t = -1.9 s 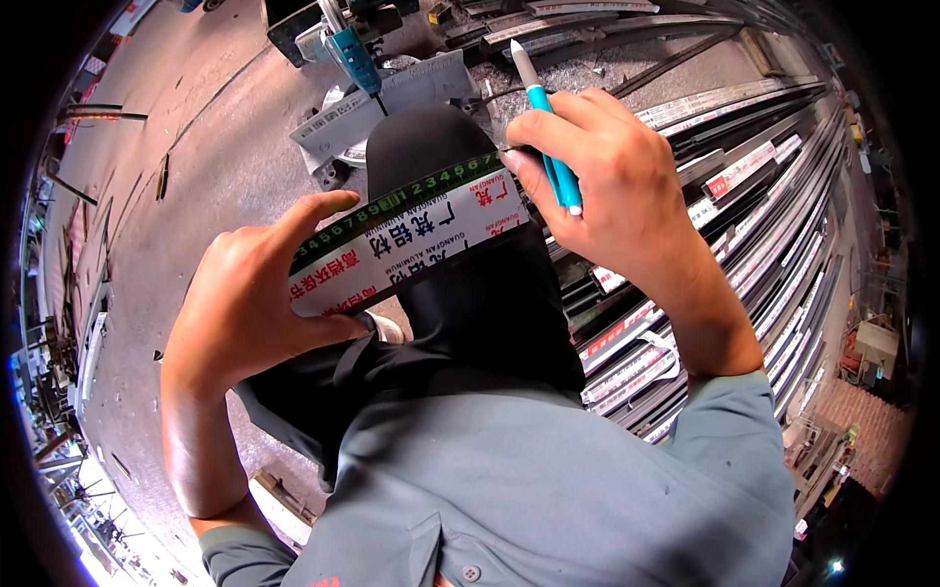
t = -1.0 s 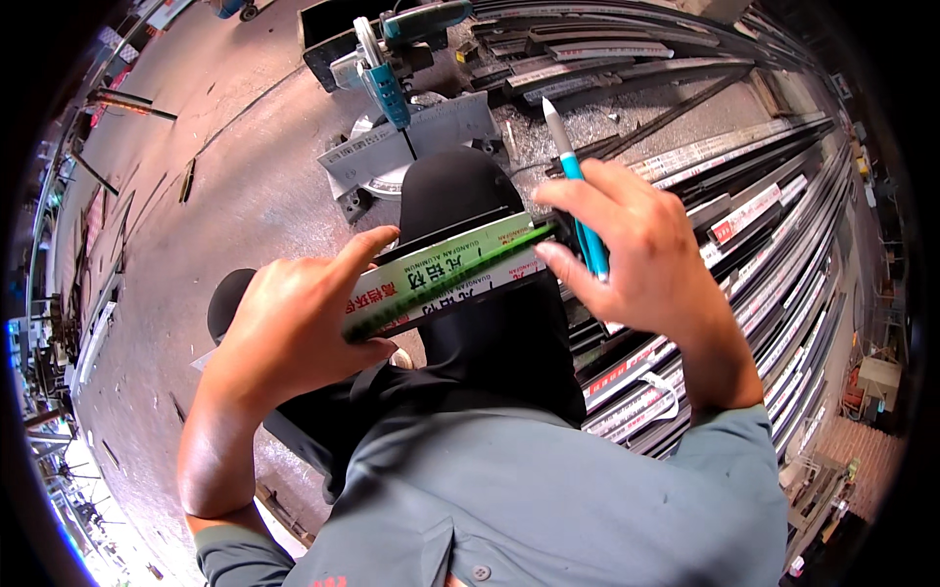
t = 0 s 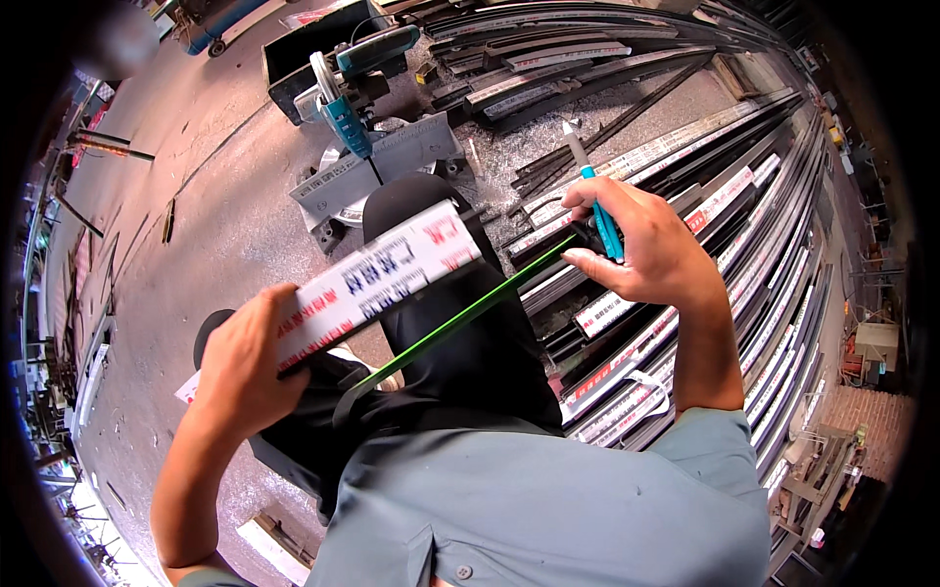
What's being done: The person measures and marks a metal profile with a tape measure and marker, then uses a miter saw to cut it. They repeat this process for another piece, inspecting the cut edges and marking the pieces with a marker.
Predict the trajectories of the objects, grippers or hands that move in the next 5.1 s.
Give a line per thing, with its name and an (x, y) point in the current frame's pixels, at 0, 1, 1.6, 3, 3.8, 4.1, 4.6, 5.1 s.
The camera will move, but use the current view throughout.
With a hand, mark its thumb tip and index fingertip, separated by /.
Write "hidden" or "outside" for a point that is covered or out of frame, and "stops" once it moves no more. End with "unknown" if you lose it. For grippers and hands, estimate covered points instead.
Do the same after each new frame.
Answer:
long aluminium profile with printed white film: (345, 298) (259, 238) (333, 201) (330, 188) stops
black tape measure with green blade: (587, 235) hidden (492, 241) stops
teal marker: (593, 191) hidden (461, 208) stops
teal and silver miter saw: (350, 129) (350, 129) (350, 129) (373, 120) (376, 135) stops
left hand: (296, 369)/(289, 292) (247, 262)/(253, 221) (332, 218)/(328, 186) (330, 203)/(304, 185) stops
right hand: (572, 255)/(577, 202) (481, 238)/(488, 218) (385, 141)/(357, 102) (346, 76)/(397, 74) (360, 111)/(406, 100) stops

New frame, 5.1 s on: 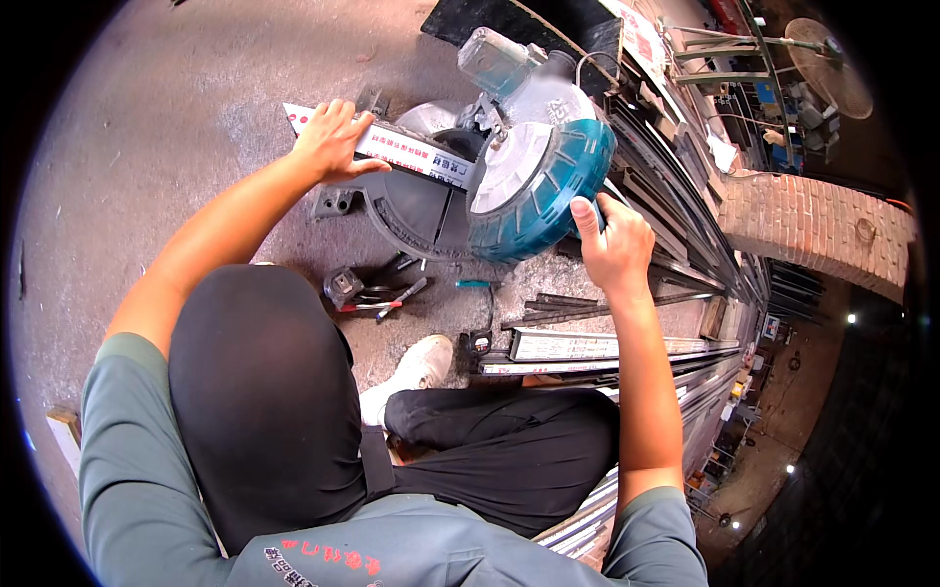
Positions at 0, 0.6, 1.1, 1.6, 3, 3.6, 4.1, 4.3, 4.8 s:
teal and silver miter saw: (511, 176) (515, 175) (515, 176) (514, 178) (516, 175) (510, 174) (504, 182) (504, 180) (482, 187)
left hand: (386, 167)/(366, 115) (389, 168)/(367, 117) (389, 168)/(368, 118) (391, 168)/(366, 118) (388, 163)/(367, 110) (380, 156)/(364, 105) stops
right hand: (569, 201)/(596, 219) (573, 198)/(600, 217) (567, 203)/(594, 222) (564, 207)/(593, 222) (554, 206)/(583, 228) (517, 219)/(552, 236) (518, 228)/(526, 245) (517, 230)/(519, 246) (502, 246)/(502, 255)

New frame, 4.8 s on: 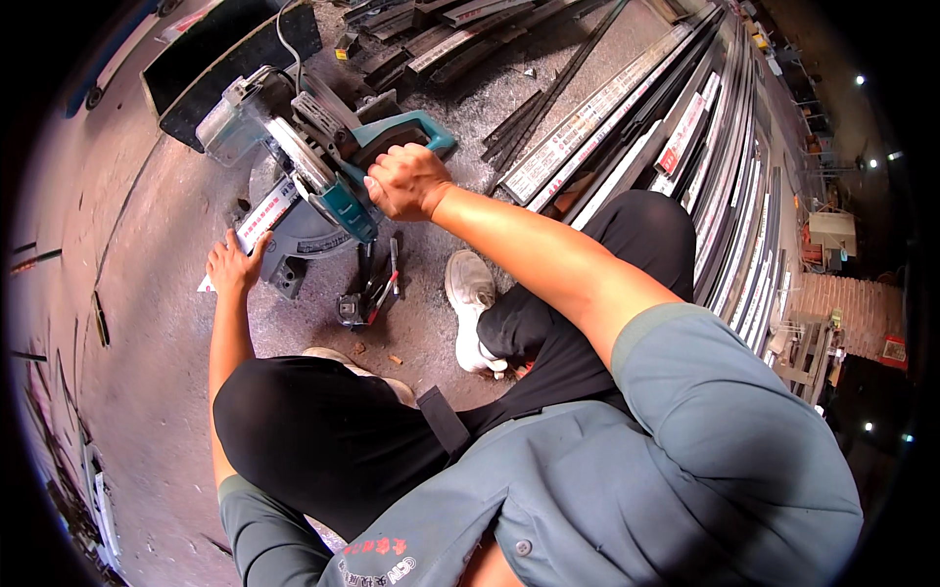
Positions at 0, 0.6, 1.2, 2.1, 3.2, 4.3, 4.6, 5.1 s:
long aluminium profile with printed white film: (260, 222) (261, 221) (265, 222) (241, 394) (350, 546) hidden hidden hidden
teal and silver miter saw: (314, 176) (318, 174) (288, 138) (283, 153) stops
short black aluminium profile piece: hidden hidden hidden hidden hidden (330, 169) (403, 136) (485, 39)
left hand: (268, 237)/(229, 230) (271, 236)/(232, 229) (270, 250)/(232, 221) (249, 433)/(254, 425) (241, 518)/(230, 503) (257, 541)/(209, 525) (255, 532)/(207, 514) (270, 527)/(219, 522)
right hand: (367, 183)/(382, 183) (372, 190)/(383, 186) (280, 37)/(290, 33) outside (484, 96)/(488, 88) (352, 168)/(346, 153) (419, 143)/(409, 138) (492, 68)/(471, 49)

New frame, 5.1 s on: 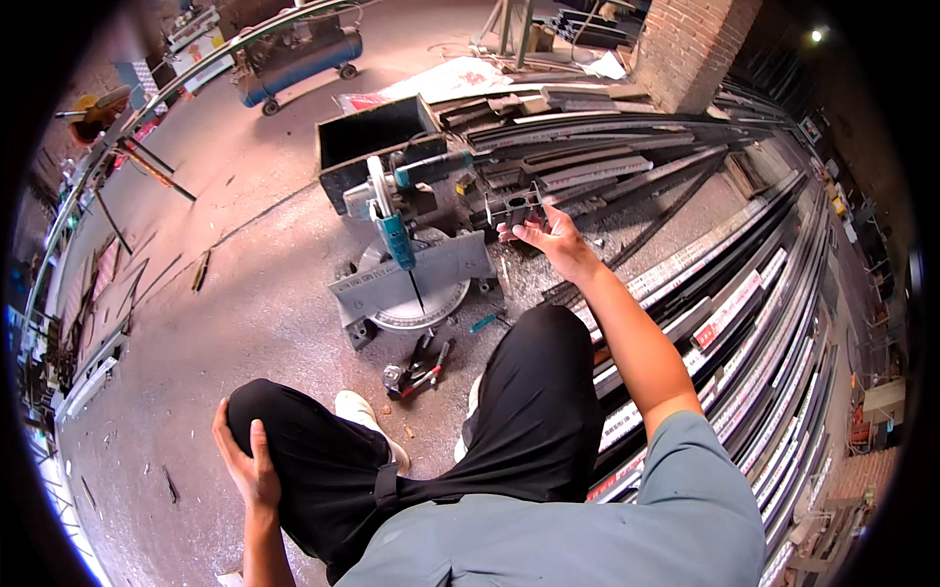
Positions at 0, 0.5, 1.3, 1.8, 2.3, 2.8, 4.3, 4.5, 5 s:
short black aluminium profile piece: (514, 210) (336, 191) (316, 228) (327, 232) (322, 237) (323, 234) (352, 245) stops
left hand: (256, 422)/(227, 399) (319, 234)/(284, 180) (322, 256)/(293, 223) (335, 263)/(306, 229) (314, 243)/(310, 224) (324, 253)/(310, 228) (321, 276)/(341, 241) (325, 280)/(346, 246) (326, 273)/(343, 239)
right hand: (515, 230)/(508, 215) (353, 218)/(342, 193) (347, 238)/(341, 206) (359, 241)/(357, 209) (357, 246)/(354, 218) (364, 245)/(360, 221) (382, 240)/(383, 231) (386, 245)/(388, 235) (382, 248)/(381, 238)

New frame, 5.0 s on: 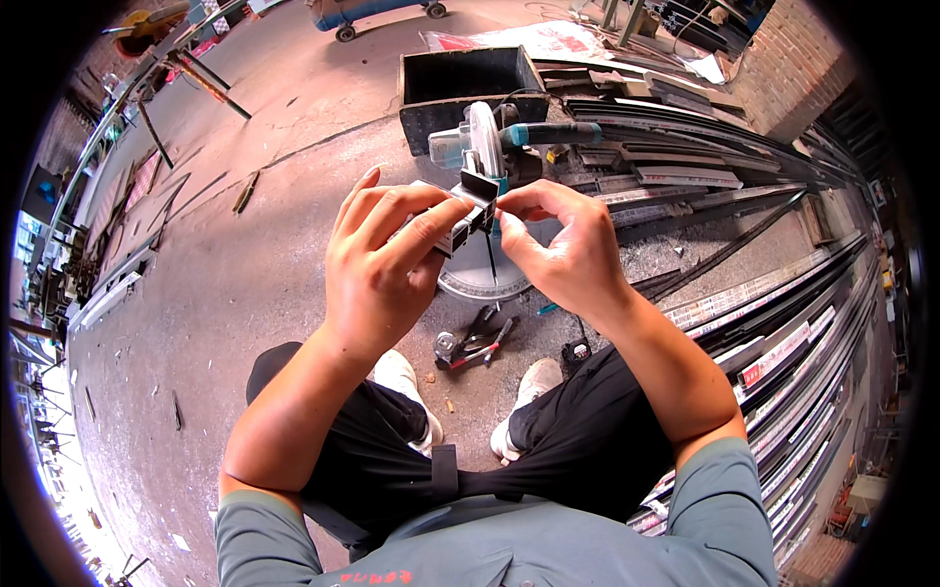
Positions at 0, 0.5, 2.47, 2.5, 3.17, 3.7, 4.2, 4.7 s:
short black aluminium profile piece: (467, 211) (469, 213) (460, 224) (458, 223) (454, 231) (425, 223) (455, 222) (467, 237)
left hand: (426, 238)/(466, 203) (451, 246)/(498, 215) (432, 252)/(455, 206) (431, 252)/(454, 205) (439, 256)/(449, 210) (418, 253)/(417, 206) (453, 251)/(428, 218) (476, 263)/(441, 249)
right hand: (508, 224)/(505, 209) (500, 219)/(506, 213) (505, 224)/(501, 216) (502, 224)/(500, 217) (497, 232)/(502, 229) (499, 262)/(505, 259) (481, 267)/(493, 249) (497, 236)/(495, 217)

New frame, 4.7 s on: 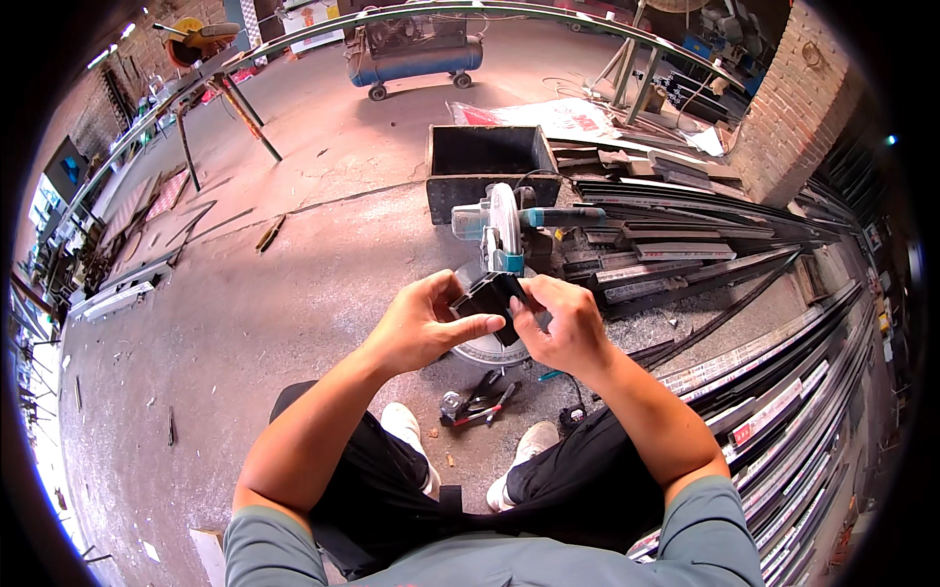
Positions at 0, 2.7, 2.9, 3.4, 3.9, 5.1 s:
short black aluminium profile piece: (491, 304) (474, 347) (494, 271) hidden hidden hidden
mitered black and white aluminium profile piece: hidden hidden hidden hidden (301, 460) (276, 400)
right hand: (516, 305)/(515, 289) (474, 325)/(483, 322) (518, 242)/(521, 249) (504, 271)/(505, 259) (607, 259)/(603, 252) (628, 288)/(624, 288)

